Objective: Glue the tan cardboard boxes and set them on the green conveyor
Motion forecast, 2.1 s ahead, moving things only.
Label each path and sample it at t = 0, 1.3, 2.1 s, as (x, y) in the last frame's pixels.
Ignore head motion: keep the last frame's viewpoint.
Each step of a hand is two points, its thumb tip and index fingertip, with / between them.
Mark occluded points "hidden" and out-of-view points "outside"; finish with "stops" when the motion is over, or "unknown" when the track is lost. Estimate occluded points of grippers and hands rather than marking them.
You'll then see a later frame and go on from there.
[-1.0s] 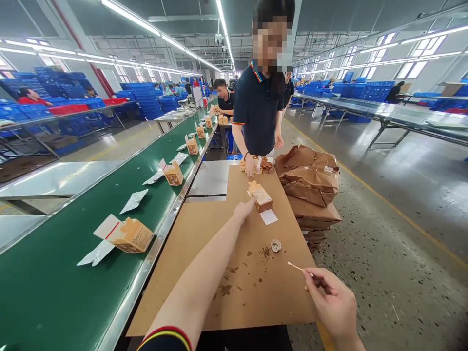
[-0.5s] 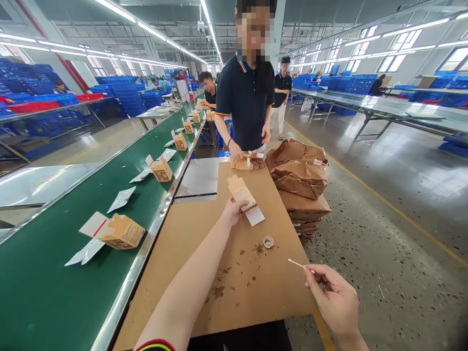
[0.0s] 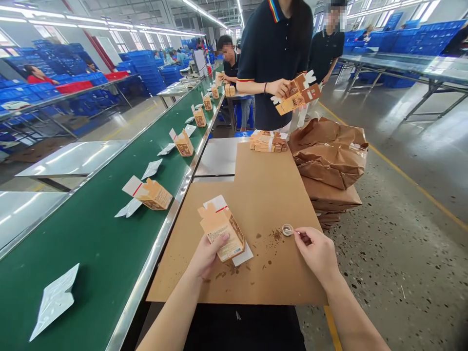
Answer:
cotton swab: (293, 231) (258, 253) (273, 263)
tan cardboard box: (222, 231) (233, 227) (237, 240)
left hand: (229, 234)/(228, 227) (241, 238)/(231, 226) (246, 255)/(235, 236)
right hand: (293, 228)/(292, 236) (260, 251)/(257, 260) (281, 262)/(276, 271)

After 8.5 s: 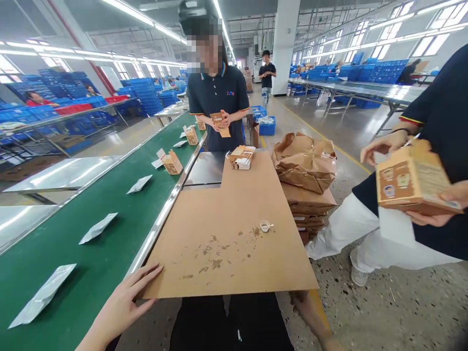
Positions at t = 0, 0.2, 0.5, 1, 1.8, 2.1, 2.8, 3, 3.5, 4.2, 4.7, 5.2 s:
cotton swab: (268, 226) (268, 226) (268, 226) (268, 226) (268, 226) (268, 226) (268, 226) (268, 226) (274, 220) (272, 210) stops
tan cardboard box: (220, 123) (220, 123) (220, 123) (220, 123) (220, 123) (220, 123) (200, 157) (193, 169) (178, 175) (174, 185) (181, 183) (198, 186)
left hand: (148, 290)/(163, 268) (150, 289)/(164, 268) (145, 292)/(166, 266) (147, 291)/(173, 260) (151, 287)/(174, 254) (169, 237)/(172, 231) unknown

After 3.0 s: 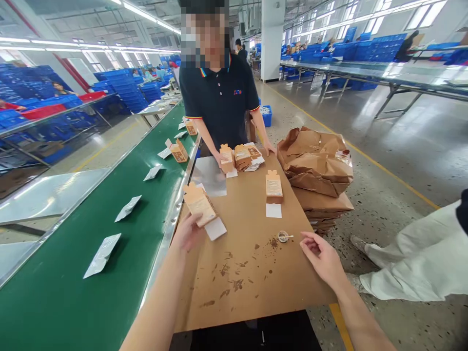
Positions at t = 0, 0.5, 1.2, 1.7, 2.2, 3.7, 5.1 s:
cotton swab: (287, 237) (290, 236) (286, 224) (286, 226) (287, 226) (264, 254) (284, 263)
tan cardboard box: (200, 206) (194, 255) (190, 252) (199, 246) (215, 244) (225, 238) (232, 251)
left hand: (204, 210)/(200, 205) (197, 263)/(197, 254) (193, 259)/(191, 247) (204, 255)/(199, 240) (216, 248)/(211, 234) (233, 244)/(222, 235) (249, 262)/(229, 244)
right hand: (298, 241)/(297, 236) (287, 235)/(290, 234) (285, 227)/(289, 226) (282, 221)/(286, 228) (286, 224)/(286, 230) (270, 249)/(269, 257) (293, 262)/(290, 271)

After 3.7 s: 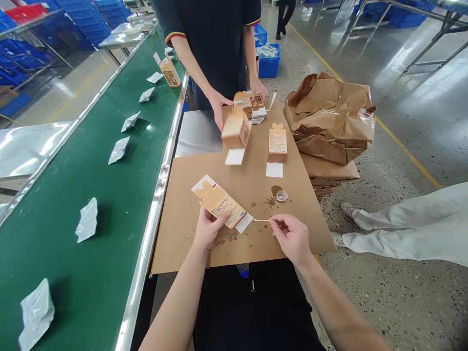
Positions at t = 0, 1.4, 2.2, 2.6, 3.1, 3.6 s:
cotton swab: (263, 220) (286, 230) (291, 242) (279, 237) (273, 237) (291, 199)
tan cardboard box: (222, 204) (235, 217) (178, 217) (104, 244) (92, 247) (199, 230)
left hand: (229, 211)/(218, 201) (246, 228)/(226, 210) (197, 217)/(181, 209) (135, 234)/(113, 232) (127, 236)/(103, 233) (208, 230)/(200, 215)
right hand: (270, 217)/(268, 224) (294, 231)/(288, 237) (301, 242)/(296, 247) (289, 237)/(288, 240) (283, 237)/(284, 239) (299, 198)/(295, 204)

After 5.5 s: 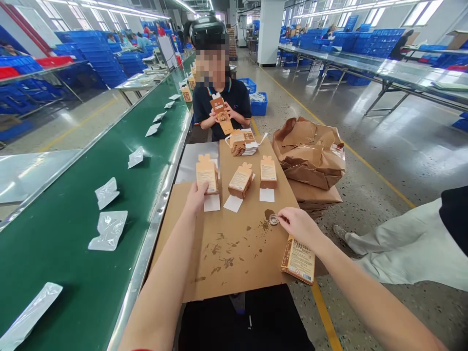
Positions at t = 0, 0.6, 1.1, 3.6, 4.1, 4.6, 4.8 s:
cotton swab: (276, 218) (237, 260) (235, 263) (244, 301) (232, 301) (248, 311) (297, 304)
tan cardboard box: hidden (200, 236) (201, 241) hidden (68, 293) (134, 197) (134, 197)
right hand: (277, 216)/(279, 224) (247, 264)/(242, 270) (237, 267)/(234, 277) (256, 302)/(254, 317) (245, 301)/(242, 316) (262, 311)/(263, 327) (311, 313)/(311, 325)

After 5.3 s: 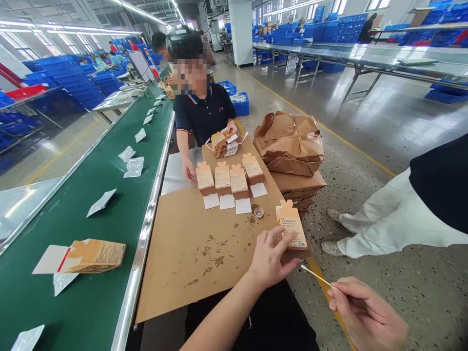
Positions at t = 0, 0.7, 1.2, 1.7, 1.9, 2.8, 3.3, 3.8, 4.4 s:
cotton swab: (317, 276) (312, 271) (304, 271) (300, 281) (294, 277) (264, 210) (261, 213) (217, 273) (235, 278)
tan cardboard box: (238, 180) (234, 184) (229, 200) stops
tan cardboard box: (205, 177) (205, 177) (205, 177) (199, 183) (179, 195) (173, 262) (173, 259) (170, 258) (182, 265)
left hand: (290, 253)/(292, 231) (234, 195)/(242, 189) (227, 213)/(236, 203) (204, 183)/(196, 182) (183, 192)/(176, 194) (193, 263)/(180, 253) (192, 259)/(182, 250) (189, 257)/(181, 250) (206, 269)/(183, 262)
right hand: (329, 285)/(329, 290) (324, 281)/(324, 284) (316, 279)/(315, 283) (313, 289)/(311, 293) (308, 285)/(306, 291) (270, 209)/(269, 217) (262, 216)/(263, 222) (219, 272)/(219, 282) (244, 279)/(242, 290)

